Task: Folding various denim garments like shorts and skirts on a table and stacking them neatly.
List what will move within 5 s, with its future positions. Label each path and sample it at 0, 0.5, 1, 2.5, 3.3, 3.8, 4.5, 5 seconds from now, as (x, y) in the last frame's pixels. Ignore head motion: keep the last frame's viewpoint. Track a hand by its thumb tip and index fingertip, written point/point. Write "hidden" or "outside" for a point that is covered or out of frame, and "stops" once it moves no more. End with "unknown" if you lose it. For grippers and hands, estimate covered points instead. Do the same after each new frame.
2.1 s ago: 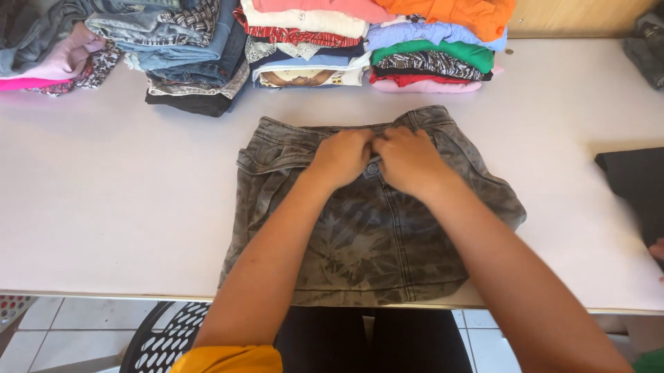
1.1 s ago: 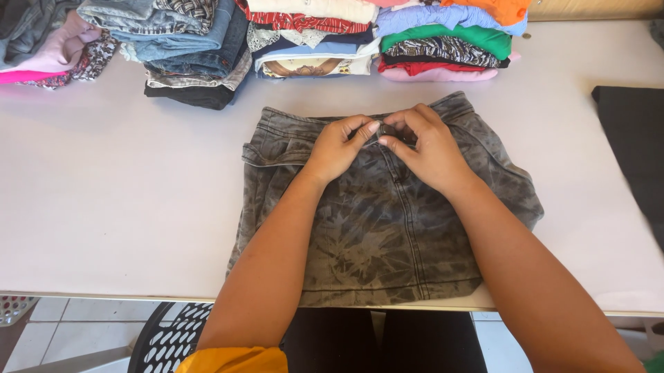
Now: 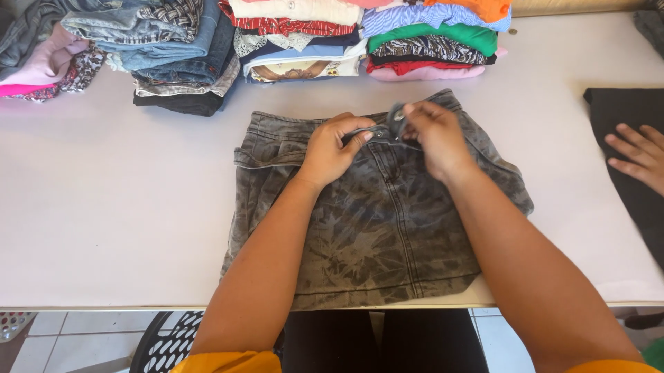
left hand: (372, 129)/(375, 126) (369, 132)/(371, 132) (375, 128)/(374, 135) (383, 174)/(360, 175) (387, 170)/(379, 177) (387, 167)/(387, 167) (348, 143)/(342, 143) (358, 137)/(350, 135)
right hand: (405, 109)/(398, 119) (427, 94)/(418, 105) (419, 95)/(411, 105) (446, 87)/(451, 88) (393, 140)/(387, 136) (393, 132)/(386, 125) (450, 84)/(453, 79) (419, 96)/(413, 87)

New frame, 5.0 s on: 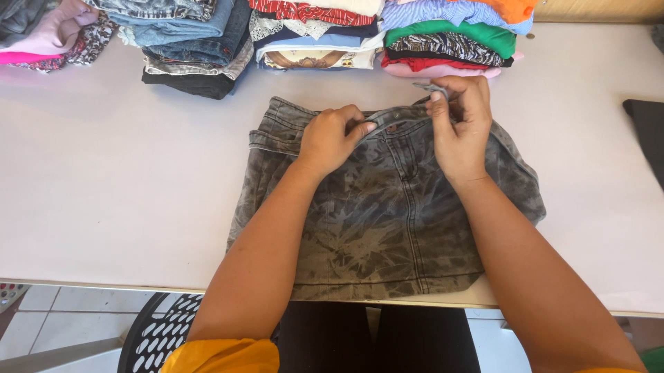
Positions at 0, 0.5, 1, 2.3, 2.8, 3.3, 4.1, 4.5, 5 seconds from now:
left hand: (372, 130)/(363, 128) (374, 131)/(377, 138) (333, 123)/(320, 122) (358, 119)/(366, 101) (393, 151)/(399, 146) (396, 150)/(397, 143) (394, 146)/(397, 126) (395, 128)/(395, 110) (392, 134)/(401, 127)
right hand: (439, 91)/(434, 82) (395, 132)/(387, 117) (406, 136)/(393, 126) (400, 135)/(395, 122) (425, 133)/(413, 159) (543, 367)/outside (396, 141)/(387, 121) (411, 143)/(407, 141) (433, 111)/(434, 110)

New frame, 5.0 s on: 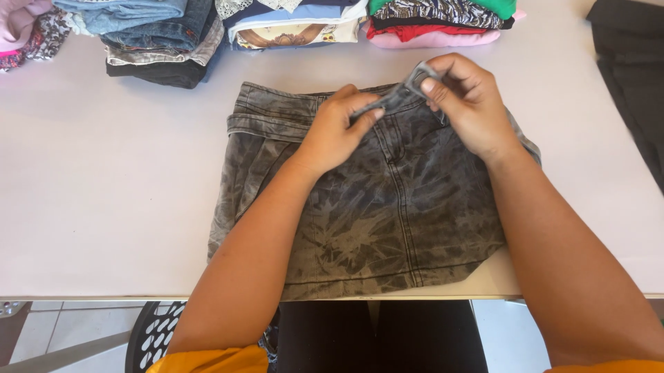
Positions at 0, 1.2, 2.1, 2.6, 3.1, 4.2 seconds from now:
left hand: (379, 112)/(389, 104) (377, 115)/(383, 101) (353, 115)/(349, 96) (374, 105)/(377, 92) (381, 104)/(385, 92) (378, 103)/(381, 97)
right hand: (422, 84)/(423, 82) (413, 106)/(412, 104) (401, 117)/(398, 112) (400, 117)/(399, 111) (404, 109)/(405, 101) (401, 96)/(407, 101)

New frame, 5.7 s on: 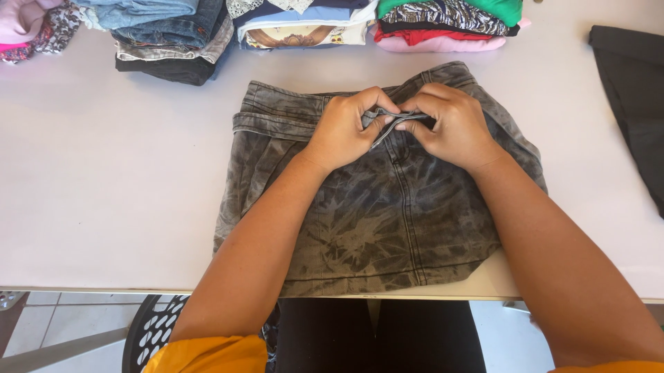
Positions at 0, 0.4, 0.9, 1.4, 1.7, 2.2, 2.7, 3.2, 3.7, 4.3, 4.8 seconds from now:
left hand: (388, 118)/(396, 114) (407, 121)/(399, 99) (396, 129)/(400, 110) (392, 120)/(398, 104) (394, 122)/(401, 110) (391, 118)/(396, 107) (388, 108)/(392, 114) (384, 112)/(383, 113) (384, 111)/(383, 111) (381, 111)/(384, 94) (385, 109)/(391, 88)
right hand: (401, 122)/(403, 112) (401, 120)/(405, 116) (399, 127)/(408, 125) (397, 130)/(397, 111) (397, 126)/(397, 120) (396, 120)/(403, 117) (408, 106)/(405, 99) (381, 137)/(392, 108) (398, 108)/(402, 103) (397, 115)/(399, 108) (397, 119)/(405, 110)

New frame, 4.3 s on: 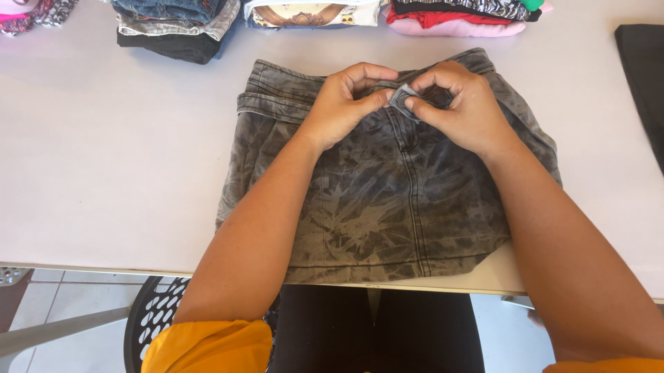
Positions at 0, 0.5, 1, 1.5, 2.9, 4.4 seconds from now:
left hand: (393, 95)/(397, 77) (398, 94)/(405, 71) (412, 105)/(411, 69) (403, 95)/(412, 75) (373, 65)/(368, 67) (282, 70)/(272, 73)
right hand: (409, 101)/(412, 92) (409, 104)/(418, 95) (414, 102)/(409, 86) (407, 106)/(408, 96) (437, 87)/(436, 67) (483, 67)/(511, 73)

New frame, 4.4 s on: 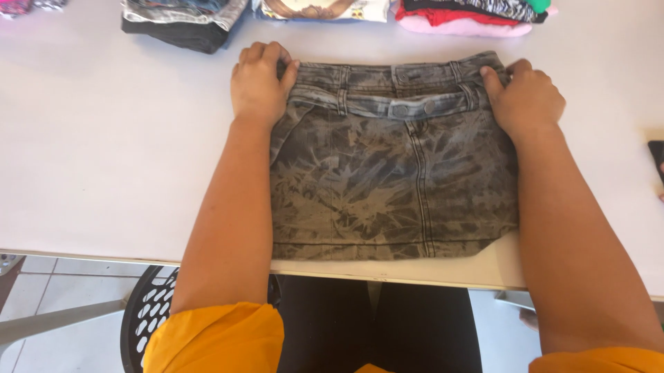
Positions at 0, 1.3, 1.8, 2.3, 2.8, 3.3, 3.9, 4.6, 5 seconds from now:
grey mottled denim skirt with belt: (392, 161) outside (448, 175) (420, 167) (427, 155) (412, 155) stops
left hand: (294, 63)/(284, 65) (482, 27)/(480, 9) (332, 235)/(384, 208) (360, 97)/(328, 68) (355, 88)/(334, 59) (341, 94)/(337, 63) (340, 92)/(335, 62) (345, 90)/(333, 62) (347, 91)/(337, 62)
right hand: (486, 68)/(512, 75) (600, 62)/(574, 28) (529, 114)/(491, 105) (466, 106)/(490, 75) (486, 69)/(472, 53) (418, 97)/(422, 40) (443, 104)/(458, 72) (413, 83)/(419, 59) (436, 107)/(451, 65)

